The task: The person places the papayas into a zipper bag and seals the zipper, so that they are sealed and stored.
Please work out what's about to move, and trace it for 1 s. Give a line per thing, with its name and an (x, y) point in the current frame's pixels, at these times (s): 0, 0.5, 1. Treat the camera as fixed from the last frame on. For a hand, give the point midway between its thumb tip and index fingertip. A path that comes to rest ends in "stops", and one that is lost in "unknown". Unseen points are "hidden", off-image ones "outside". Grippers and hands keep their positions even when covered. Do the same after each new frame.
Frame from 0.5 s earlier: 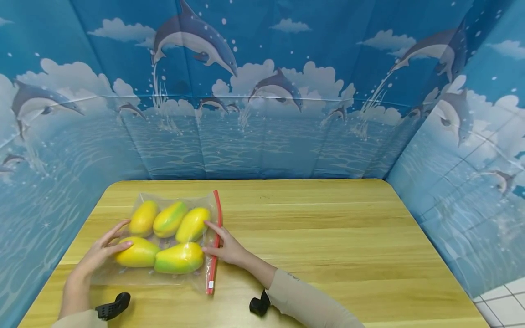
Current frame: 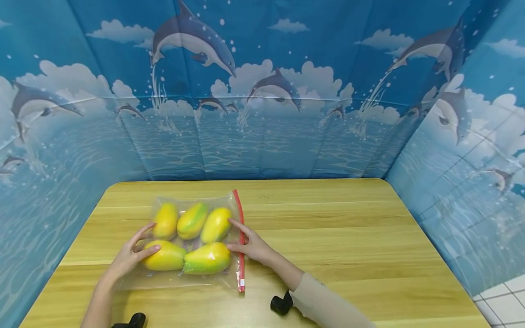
clear zipper bag of papayas: (189, 241) (225, 241) hidden
left hand: (164, 233) (202, 238) unknown
right hand: (236, 232) (270, 229) unknown

